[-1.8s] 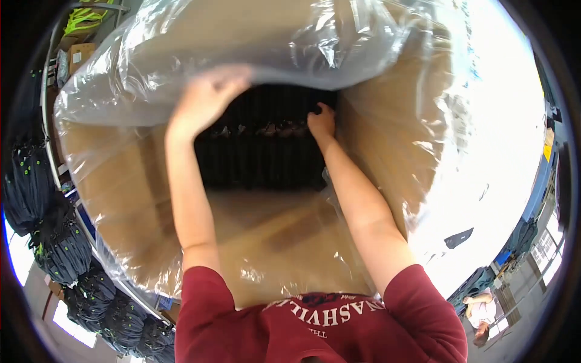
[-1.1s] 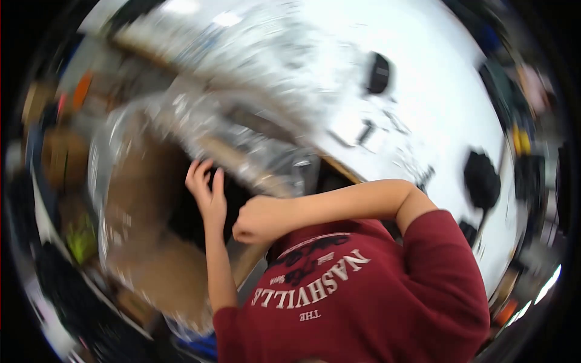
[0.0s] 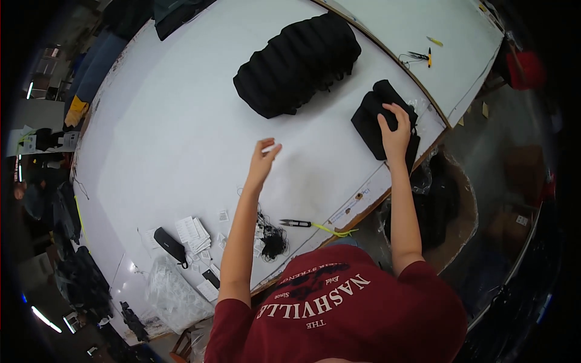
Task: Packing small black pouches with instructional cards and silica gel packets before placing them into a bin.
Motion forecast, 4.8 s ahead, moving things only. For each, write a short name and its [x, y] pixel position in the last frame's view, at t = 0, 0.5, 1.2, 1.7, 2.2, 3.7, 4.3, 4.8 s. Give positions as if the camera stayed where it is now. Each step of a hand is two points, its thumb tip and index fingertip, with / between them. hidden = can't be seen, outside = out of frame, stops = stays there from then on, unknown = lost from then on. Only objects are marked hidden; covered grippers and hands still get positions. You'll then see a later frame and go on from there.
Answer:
bunch of black pouches: [300, 69] [296, 68] [323, 115] [322, 151] stops
left hand: [280, 145]/[273, 140] [257, 85]/[251, 91] [294, 144]/[276, 134] [296, 182]/[285, 174] [259, 180]/[241, 175] [280, 174]/[264, 158] [285, 174]/[274, 158] unknown
right hand: [377, 116]/[382, 106] [336, 35]/[348, 39] [371, 88]/[376, 81] [302, 190]/[296, 172] [293, 166]/[284, 152] [288, 178]/[283, 162] [305, 174]/[311, 155] [321, 146]/[324, 137]

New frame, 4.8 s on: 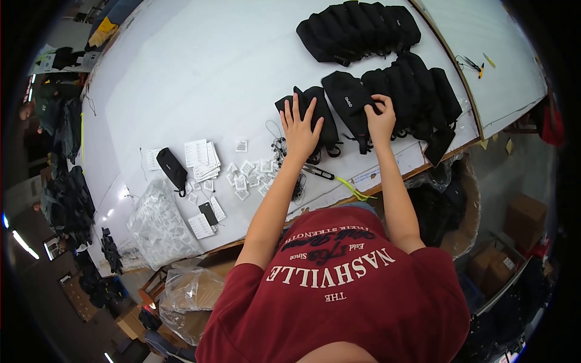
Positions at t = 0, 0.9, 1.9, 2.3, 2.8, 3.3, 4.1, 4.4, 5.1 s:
bunch of black pouches: [386, 98] [314, 114] [315, 116] [319, 118] [329, 115] [327, 115] [325, 114] [326, 114] [332, 111]
right hand: [369, 103]/[373, 96] [324, 120]/[331, 107] [337, 120]/[338, 104] [355, 117]/[360, 101] [350, 109]/[351, 103] [372, 109]/[382, 93] [366, 94]/[367, 87] [353, 111]/[362, 95] [384, 110]/[389, 92]

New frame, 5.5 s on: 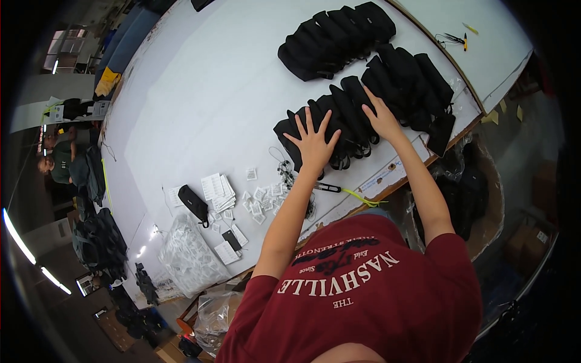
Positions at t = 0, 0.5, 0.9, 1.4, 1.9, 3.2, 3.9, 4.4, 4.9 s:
bunch of black pouches: [327, 124] [328, 124] [328, 124] [327, 126] [330, 123] [336, 122] [336, 118] [342, 122] [350, 120]
right hand: [364, 108]/[366, 89] [365, 103]/[363, 89] [375, 104]/[371, 86] [382, 91]/[380, 75] [373, 94]/[369, 89] [394, 86]/[405, 71] [390, 89]/[391, 78] [386, 96]/[394, 91] [373, 109]/[378, 110]

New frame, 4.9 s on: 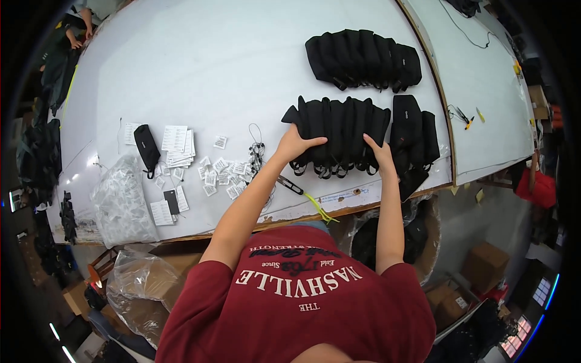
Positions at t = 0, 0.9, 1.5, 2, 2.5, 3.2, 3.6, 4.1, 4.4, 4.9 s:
bunch of black pouches: [338, 133] [136, 302] [220, 299] [224, 297] [207, 302] hidden hidden hidden hidden hidden
bunch of black pouches: [362, 60] [362, 60] [362, 60] [362, 60] [362, 60] [362, 60] [362, 60] [366, 65] [354, 59] [340, 136]
left hand: [325, 141]/[300, 119] [157, 321]/[148, 318] [225, 311]/[228, 310] [228, 308]/[236, 314] [206, 300]/[201, 297] [142, 299]/[142, 299] [115, 183]/[116, 176] [318, 59]/[295, 62] [328, 63]/[313, 55] [291, 149]/[292, 141]
right hand: [364, 134]/[365, 137] [141, 296]/[132, 276] [213, 294]/[211, 277] [221, 287]/[213, 271] [214, 288]/[213, 279] [157, 247]/[153, 240] [342, 147]/[333, 142] [417, 74]/[425, 82] [381, 57]/[378, 62] [377, 129]/[399, 117]

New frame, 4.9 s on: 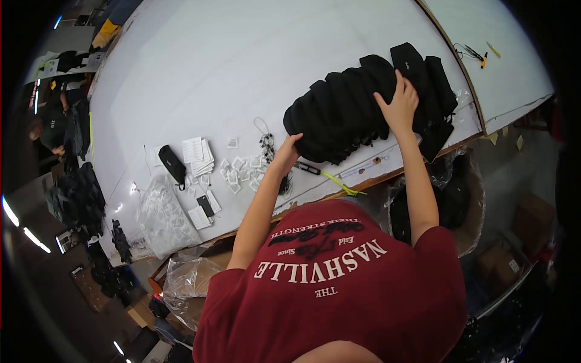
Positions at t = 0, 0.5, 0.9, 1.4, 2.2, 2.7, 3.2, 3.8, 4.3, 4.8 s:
bunch of black pouches: [340, 109] [341, 112] [352, 111] [352, 111] [352, 111] [352, 111] [352, 111] [294, 148] stops
left hand: [300, 134]/[302, 126] [294, 132]/[278, 121] [304, 128]/[277, 111] [276, 127]/[261, 123] [282, 128]/[275, 122] [292, 128]/[281, 122] [299, 131]/[270, 123] [302, 131]/[296, 114] [310, 134]/[300, 117] [313, 135]/[301, 117]
right hand: [380, 91]/[398, 71] [316, 139]/[315, 125] [331, 117]/[330, 103] [326, 109]/[317, 99] [296, 155]/[302, 124] [298, 150]/[302, 125] [321, 136]/[320, 119] [316, 143]/[320, 135] [317, 135]/[315, 116] [335, 107]/[340, 91]

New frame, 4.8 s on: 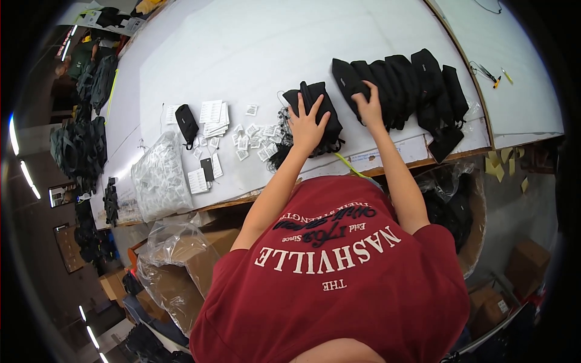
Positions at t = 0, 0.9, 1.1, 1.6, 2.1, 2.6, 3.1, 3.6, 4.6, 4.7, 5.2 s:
bunch of black pouches: [313, 118] [317, 113] [316, 115] [323, 113] [325, 113] [325, 111] [323, 115] [328, 108] hidden hidden hidden
left hand: [330, 116]/[322, 97] [330, 114]/[333, 96] [335, 118]/[339, 102] stops
right hand: [355, 93]/[362, 80] [336, 118]/[339, 101] [341, 113]/[344, 98] [350, 110]/[356, 87] [362, 99]/[364, 79] [378, 99]/[379, 89] [365, 98]/[359, 85] [356, 104]/[358, 90] [382, 94]/[389, 78] [394, 94]/[401, 77] [397, 87]/[390, 73]

